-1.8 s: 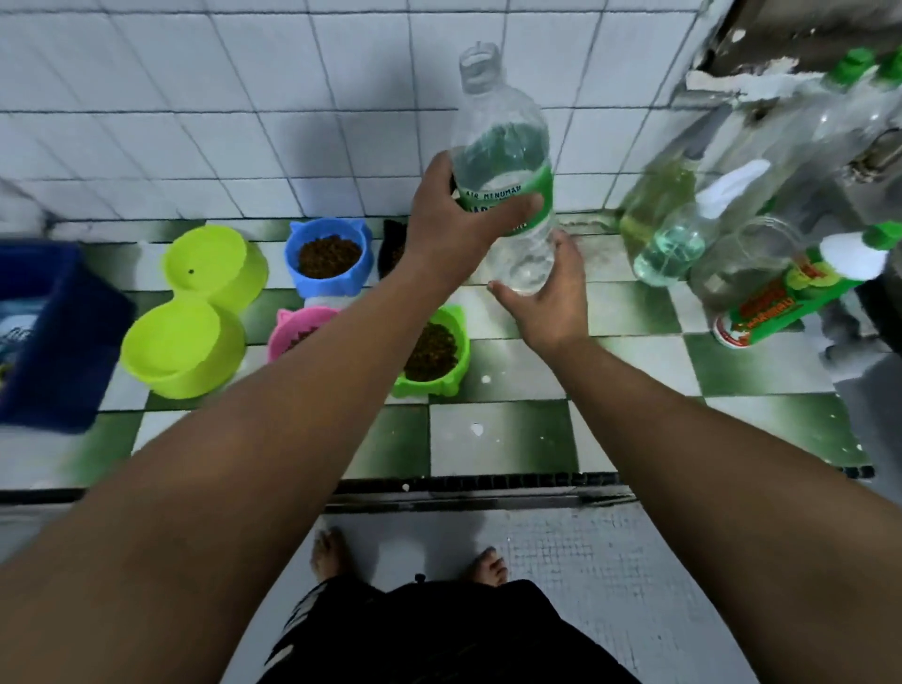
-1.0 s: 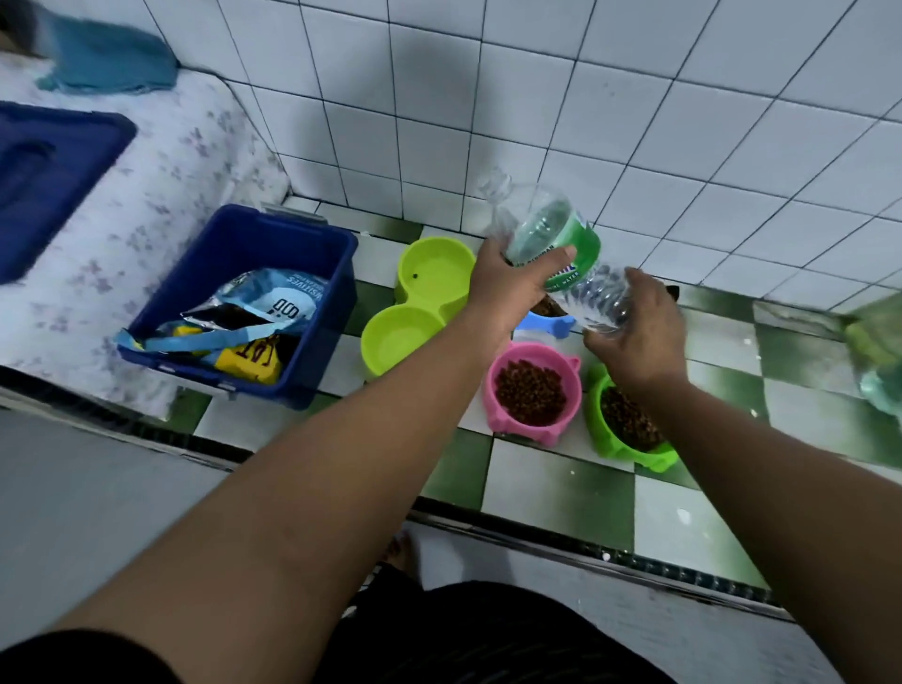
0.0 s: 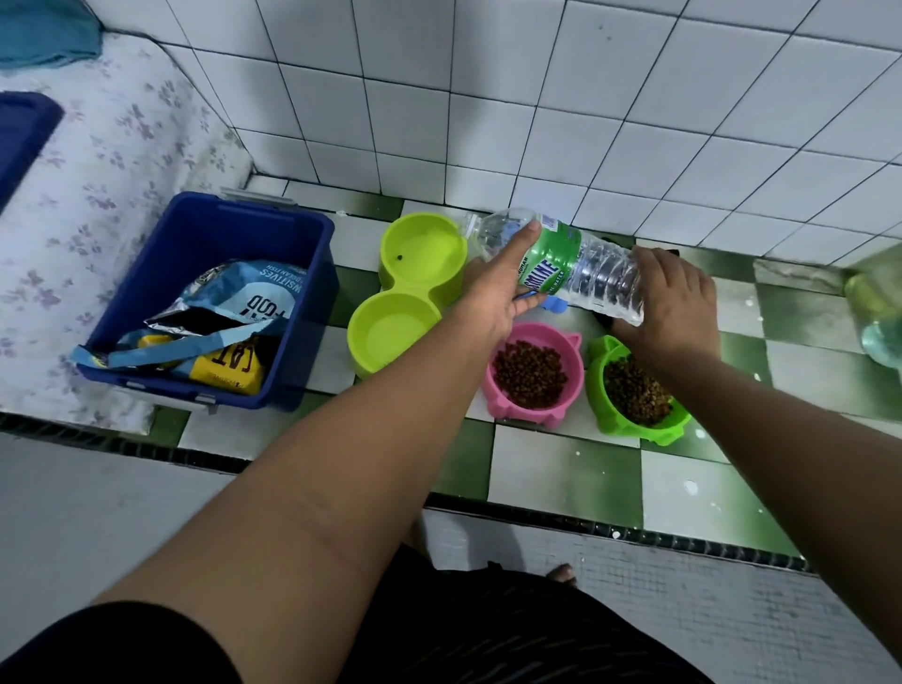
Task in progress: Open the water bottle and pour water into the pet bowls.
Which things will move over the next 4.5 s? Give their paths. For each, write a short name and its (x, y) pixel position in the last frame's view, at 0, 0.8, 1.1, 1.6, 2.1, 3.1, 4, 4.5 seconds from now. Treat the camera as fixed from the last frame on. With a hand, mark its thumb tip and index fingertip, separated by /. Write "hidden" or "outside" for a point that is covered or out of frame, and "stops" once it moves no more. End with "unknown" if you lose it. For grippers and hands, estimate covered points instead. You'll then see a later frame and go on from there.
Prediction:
clear water bottle with green label: (561, 264) (559, 265) (557, 264) (555, 262) (555, 262) (549, 260) (560, 328) (554, 350)
left hand: (547, 228)/(520, 255) (538, 233)/(506, 258) (537, 234)/(508, 259) (532, 235)/(506, 261) (531, 238)/(509, 262) (524, 229)/(501, 253) (534, 313)/(502, 319) (518, 333)/(497, 335)
right hand: (615, 325)/(638, 253) (620, 322)/(639, 250) (623, 323)/(637, 246) (625, 319)/(633, 242) (627, 317)/(633, 240) (615, 323)/(633, 250) (641, 396)/(649, 317) (633, 410)/(636, 337)

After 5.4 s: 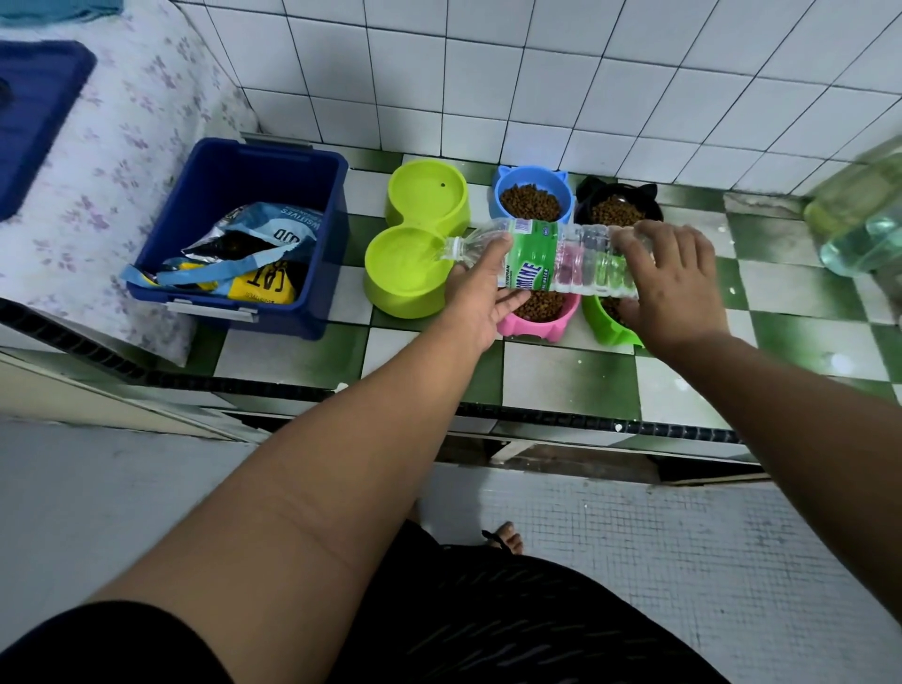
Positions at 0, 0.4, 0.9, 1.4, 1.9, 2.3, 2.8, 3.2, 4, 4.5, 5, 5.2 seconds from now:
clear water bottle with green label: (550, 257) (549, 257) (535, 250) (575, 195) (786, 179) outside outside outside outside outside outside outside
left hand: (516, 241)/(496, 259) (514, 243)/(497, 260) (500, 229)/(462, 241) (572, 184)/(518, 163) (846, 222)/(768, 172) outside outside outside outside outside outside (811, 254)/(789, 223)
right hand: (634, 303)/(626, 234) (633, 303)/(624, 235) (603, 307)/(608, 237) (589, 280)/(642, 223) (723, 291)/(805, 260) (832, 302)/outside (839, 376)/(822, 351) (899, 343)/(898, 327) outside outside outside outside

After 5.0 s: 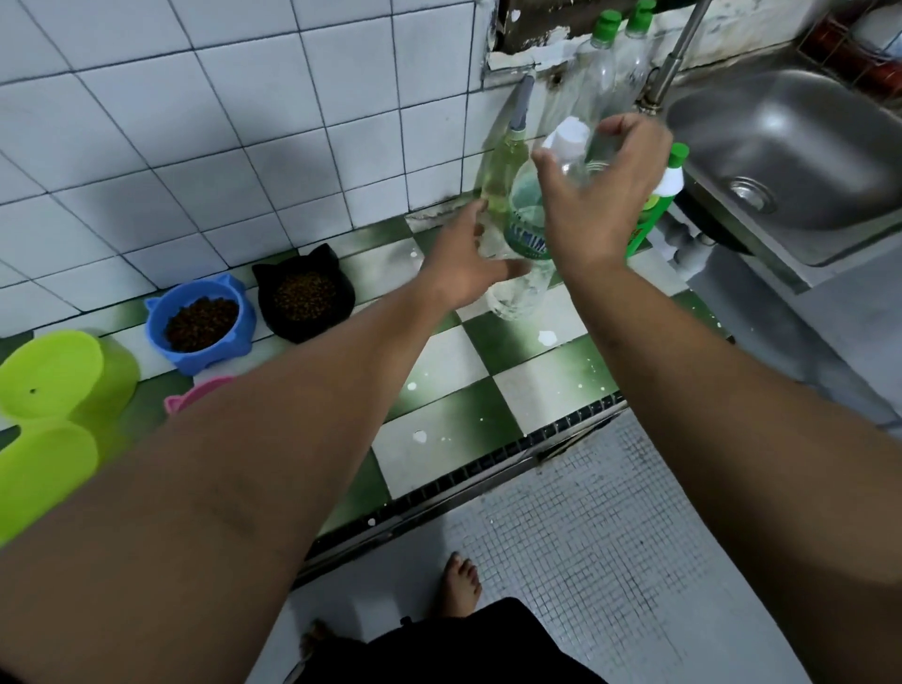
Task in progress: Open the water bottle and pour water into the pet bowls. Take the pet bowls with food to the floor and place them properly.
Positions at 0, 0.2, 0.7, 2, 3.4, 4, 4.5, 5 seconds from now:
pink cat-ear food bowl: (197, 396) (197, 396) (233, 425) (199, 485) outside outside outside outside
green cat-ear food bowl: (367, 391) (367, 391) (349, 376) (315, 404) outside outside outside outside
left hand: (535, 268)/(495, 208) (433, 281)/(411, 256) (205, 411)/(179, 399) (136, 541)/(121, 512) unknown
right hand: (546, 148)/(599, 141) (472, 197)/(506, 180) (352, 369)/(386, 351) (350, 415)/(327, 385) outside outside outside outside

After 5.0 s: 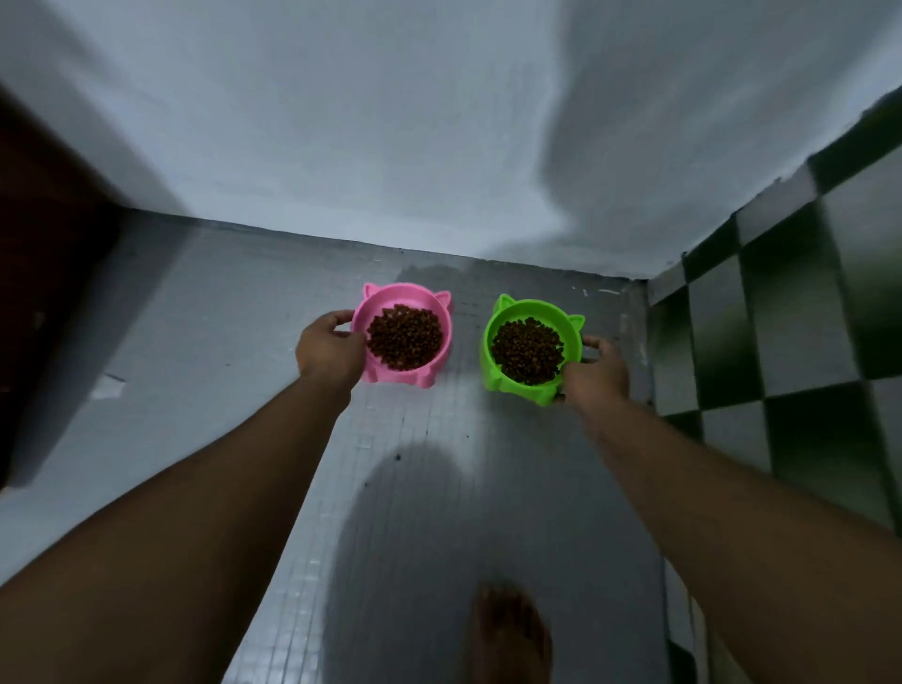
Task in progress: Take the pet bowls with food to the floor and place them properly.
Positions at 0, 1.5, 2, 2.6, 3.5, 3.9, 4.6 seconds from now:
pink cat-ear food bowl: (403, 334) (413, 316) (420, 321) (420, 321) (420, 321) (420, 321) hidden
green cat-ear food bowl: (530, 348) (512, 330) (518, 338) (518, 338) (518, 338) (518, 338) hidden
left hand: (368, 337)/(358, 319) (384, 317)/(365, 302) unknown
right hand: (566, 376)/(573, 342) (535, 330)/(547, 313) unknown

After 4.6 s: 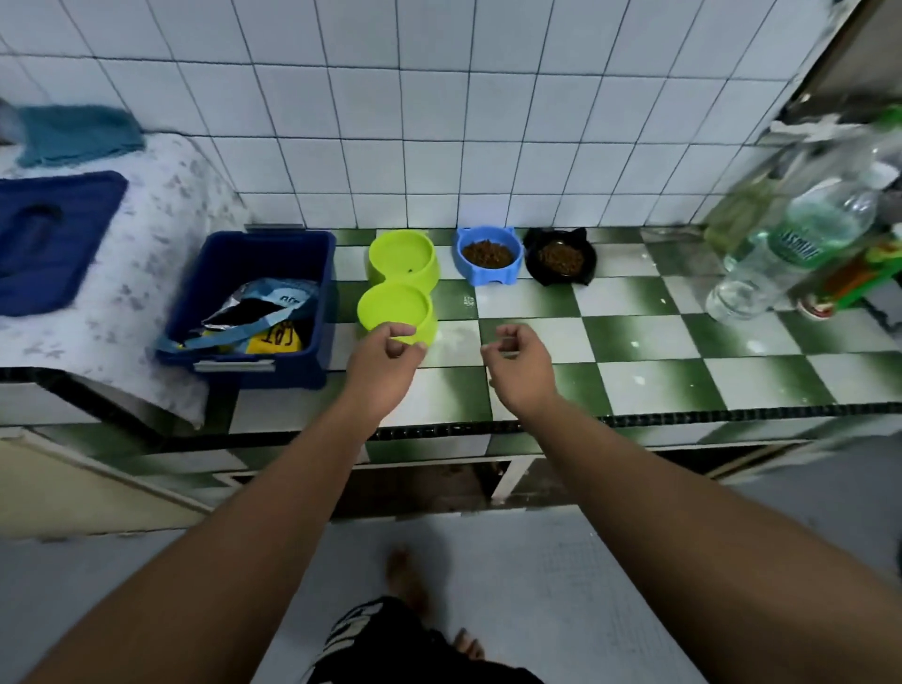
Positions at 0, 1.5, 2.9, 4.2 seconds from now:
blue cat-ear food bowl: (488, 255) (493, 254) (450, 382) outside
black cat-ear food bowl: (561, 257) (560, 264) (557, 361) outside
left hand: (420, 344)/(418, 335) (478, 251)/(465, 240) (417, 402)/(410, 369) outside
right hand: (487, 345)/(495, 335) (593, 258)/(600, 257) (607, 372)/(599, 343) outside

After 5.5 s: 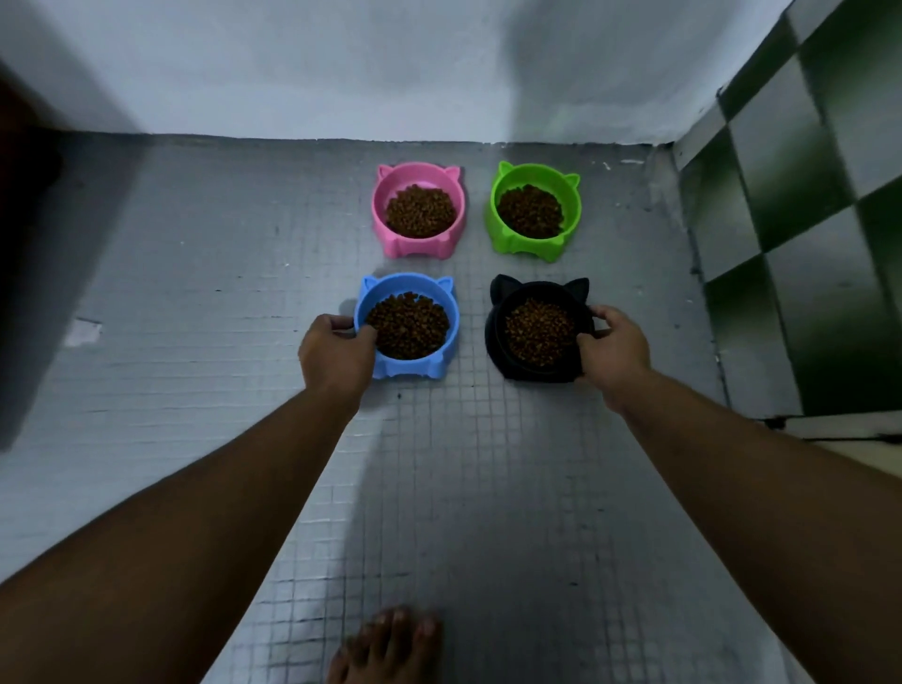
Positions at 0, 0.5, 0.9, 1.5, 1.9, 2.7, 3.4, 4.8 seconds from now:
left hand: (373, 330)/(361, 328) (376, 329)/(359, 330) (454, 318)/(398, 280) unknown
right hand: (583, 339)/(586, 313) (580, 348)/(597, 327) (704, 316)/(737, 244) unknown

